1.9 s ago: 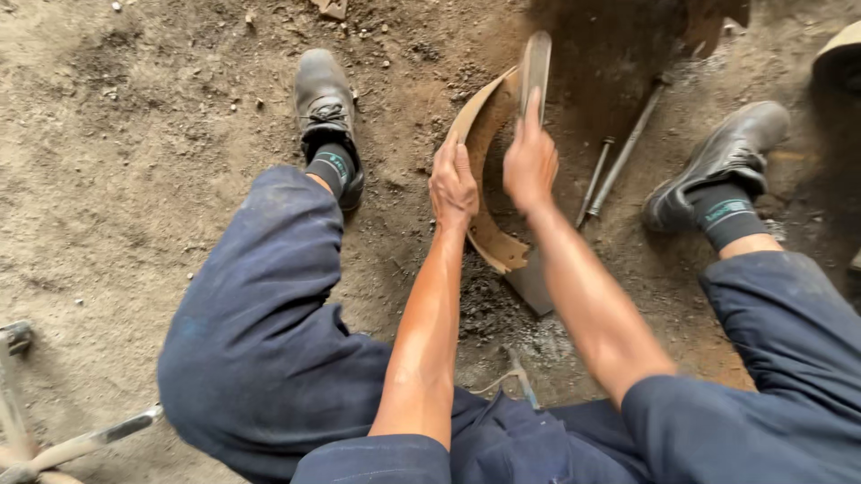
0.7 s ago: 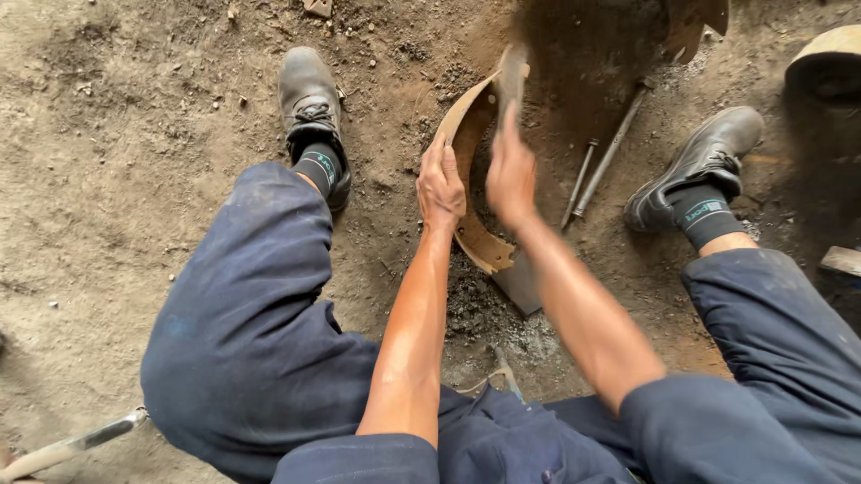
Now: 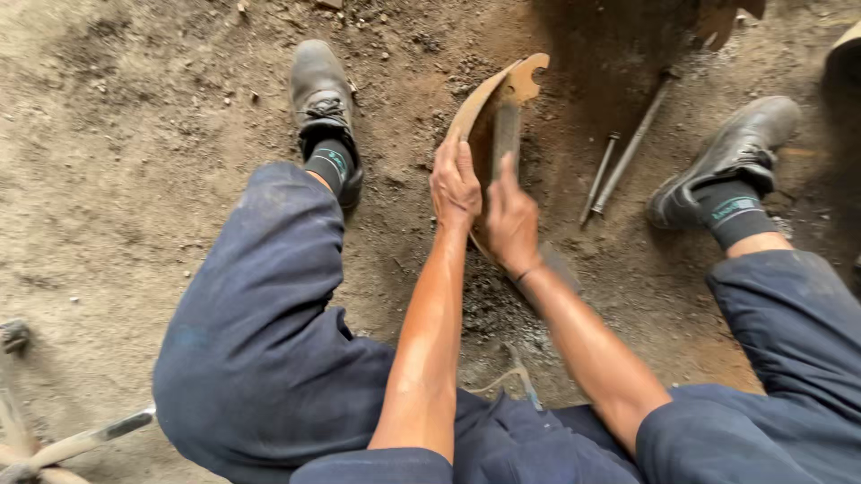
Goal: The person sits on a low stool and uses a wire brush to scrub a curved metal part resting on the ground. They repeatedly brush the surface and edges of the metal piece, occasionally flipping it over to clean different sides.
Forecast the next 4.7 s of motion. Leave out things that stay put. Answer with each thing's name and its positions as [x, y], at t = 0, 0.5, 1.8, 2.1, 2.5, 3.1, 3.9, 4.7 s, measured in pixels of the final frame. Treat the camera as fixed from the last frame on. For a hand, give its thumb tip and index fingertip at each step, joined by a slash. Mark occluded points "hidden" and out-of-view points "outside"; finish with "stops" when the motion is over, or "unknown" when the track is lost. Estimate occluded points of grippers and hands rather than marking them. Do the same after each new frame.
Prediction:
rusty curved metal brake shoe: [474, 141] [479, 137] [481, 160] [479, 160] [478, 150] [476, 161] [477, 159] [473, 169]
wire brush: [507, 145] [503, 154] [538, 91] [525, 129] [485, 202] [499, 164] [520, 141] [499, 171]
right hand: [495, 181]/[511, 144] [508, 168]/[518, 134] [531, 136]/[542, 109] [528, 160]/[532, 130] [493, 233]/[480, 208] [523, 182]/[520, 205] [529, 178]/[526, 148] [529, 193]/[507, 177]

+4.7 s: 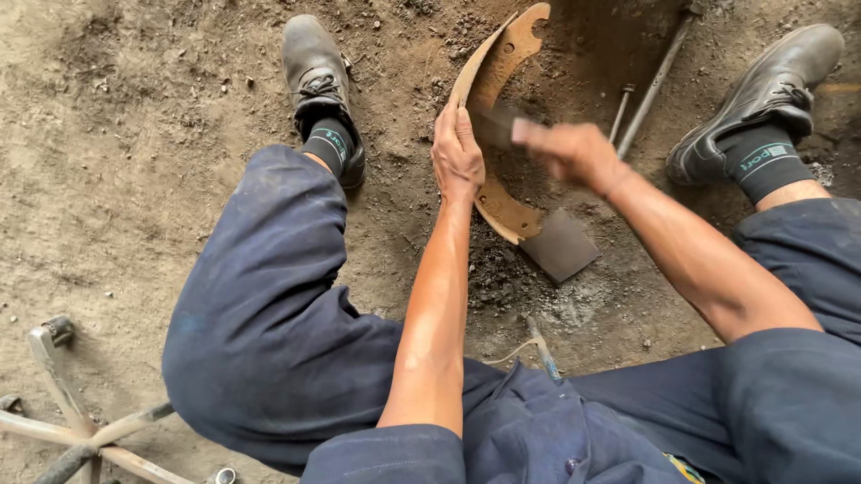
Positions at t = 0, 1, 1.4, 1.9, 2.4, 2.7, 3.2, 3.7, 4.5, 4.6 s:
rusty curved metal brake shoe: [475, 130] [483, 102] [549, 92] [545, 100] [537, 83] [540, 82] [541, 83] [532, 85] stops
wire brush: [504, 129] [528, 195] [807, 116] [860, 74] [775, 32] [706, 52] [669, 65] [576, 136] outside outside
left hand: [458, 110]/[454, 92] [475, 97]/[446, 76] [603, 124]/[604, 48] [518, 119]/[501, 55] [560, 104]/[522, 50] [572, 108]/[534, 53] [575, 110]/[538, 54] [569, 103]/[535, 49] [608, 144]/[543, 103] [610, 143]/[543, 102]
right hand: [540, 148]/[513, 134] [560, 222]/[544, 198] [804, 172]/[823, 127] [829, 151]/outside [707, 99]/[744, 79] [670, 107]/[703, 76] [648, 111]/[626, 128] [599, 162]/[602, 164] outside outside

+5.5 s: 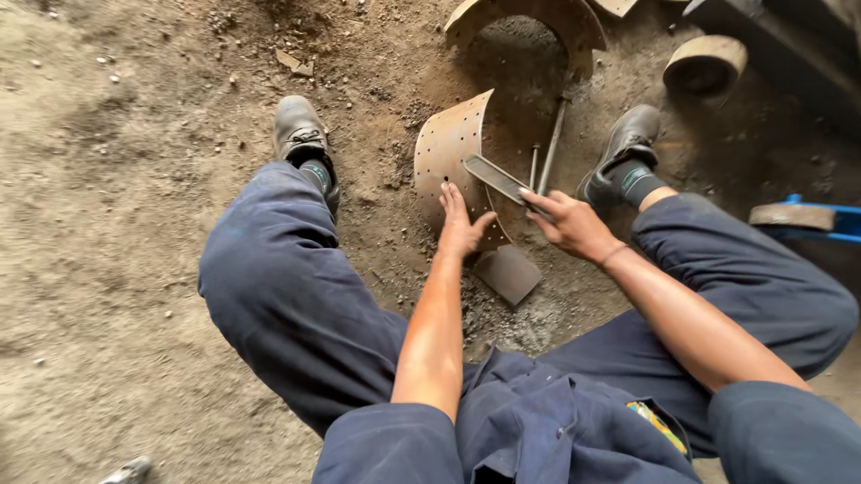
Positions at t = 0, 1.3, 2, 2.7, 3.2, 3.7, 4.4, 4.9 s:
wire brush: [503, 183] [470, 144] [474, 224] [451, 183] [448, 218] [438, 209] [517, 253] [523, 167]
left hand: [495, 214]/[449, 183] [387, 205]/[387, 209] [379, 213]/[384, 215] [376, 217]/[382, 220] [369, 222]/[376, 224] [369, 224]/[376, 226] [378, 221]/[390, 226] [381, 209]/[387, 214]
right hand: [531, 219]/[522, 193] [506, 166]/[481, 147] [509, 233]/[490, 224] [494, 180]/[472, 176] [489, 209]/[459, 208] [465, 202]/[451, 199] [552, 254]/[530, 251] [552, 207]/[540, 170]

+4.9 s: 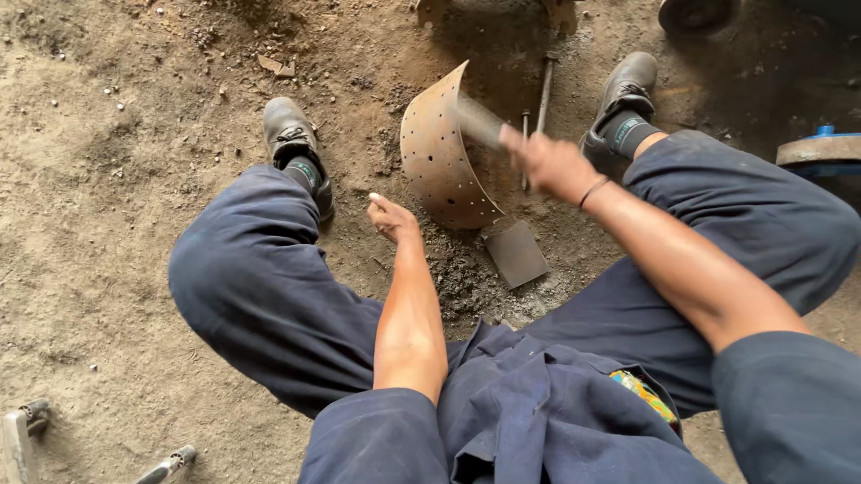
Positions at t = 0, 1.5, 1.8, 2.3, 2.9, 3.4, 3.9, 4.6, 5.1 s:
rusty curved metal brake shoe: [437, 153] [437, 153] [437, 153] [437, 153] [437, 153] [437, 153] [431, 151] [379, 174] [401, 179]
wire brush: [487, 128] [465, 81] [476, 172] [495, 110] [504, 235] [486, 203] [564, 109] [682, 19] [654, 54]
left hand: [370, 194]/[381, 200] [380, 200]/[384, 207] [382, 198]/[390, 206] [376, 195]/[386, 205] [379, 199]/[392, 205] [373, 200]/[385, 206] [471, 152]/[430, 145] [377, 185]/[372, 183] [394, 184]/[392, 187]
right hand: [523, 164]/[503, 128] [477, 110]/[479, 87] [510, 211]/[493, 182] [503, 153]/[511, 123] [496, 254]/[509, 227] [481, 248]/[494, 212] [570, 152]/[562, 138] [679, 59]/outside [652, 92]/[656, 31]

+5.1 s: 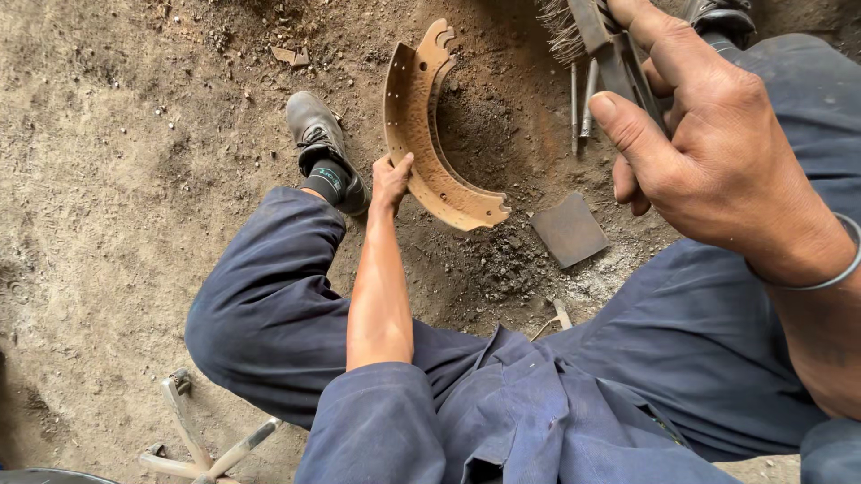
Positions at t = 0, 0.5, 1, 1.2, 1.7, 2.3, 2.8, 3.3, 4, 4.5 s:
wire brush: [603, 47] [606, 59] [475, 94] [442, 96] [434, 64] [439, 112] [438, 108] [440, 100] [442, 76] [442, 85]
left hand: [410, 155]/[413, 154] [425, 156]/[427, 141] [417, 131]/[398, 132] [411, 132]/[409, 134] [408, 136]/[412, 140] [406, 136]/[411, 142] [406, 136]/[412, 141] [408, 132]/[411, 139] [411, 141]/[415, 146] [410, 142]/[415, 148]
right hand: [600, 110]/[606, 4] [600, 111]/outside [496, 149]/[497, 93] [454, 141]/[451, 102] [446, 113]/[446, 79] [450, 159]/[450, 126] [448, 158]/[449, 123] [448, 154]/[450, 118] [457, 121]/[456, 90] [455, 127]/[452, 96]

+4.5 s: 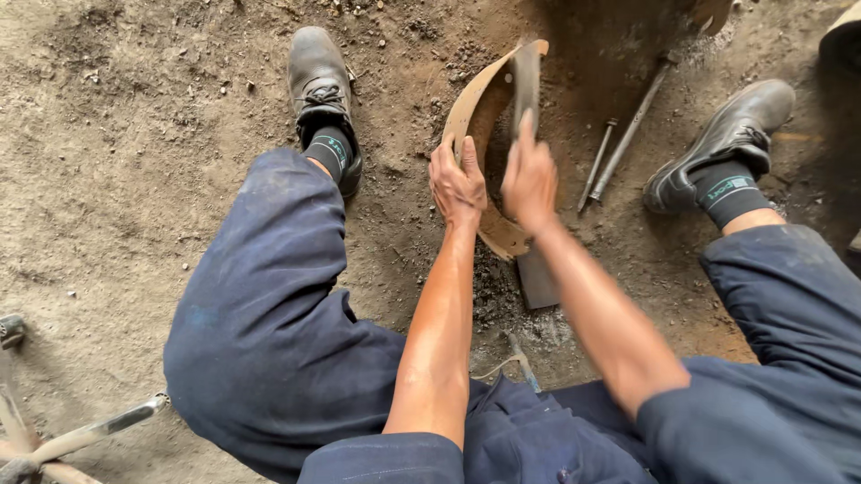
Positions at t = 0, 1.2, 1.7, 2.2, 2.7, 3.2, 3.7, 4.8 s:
wire brush: [526, 94] [562, 38] [563, 45] [556, 50] [560, 27] [559, 24] [565, 25] [543, 67]
right hand: [516, 148]/[530, 113] [538, 91]/[562, 56] [537, 96]/[559, 63] [535, 94]/[559, 58] [535, 85]/[557, 47] [539, 76]/[559, 40] [541, 84]/[562, 47] [524, 121]/[543, 85]

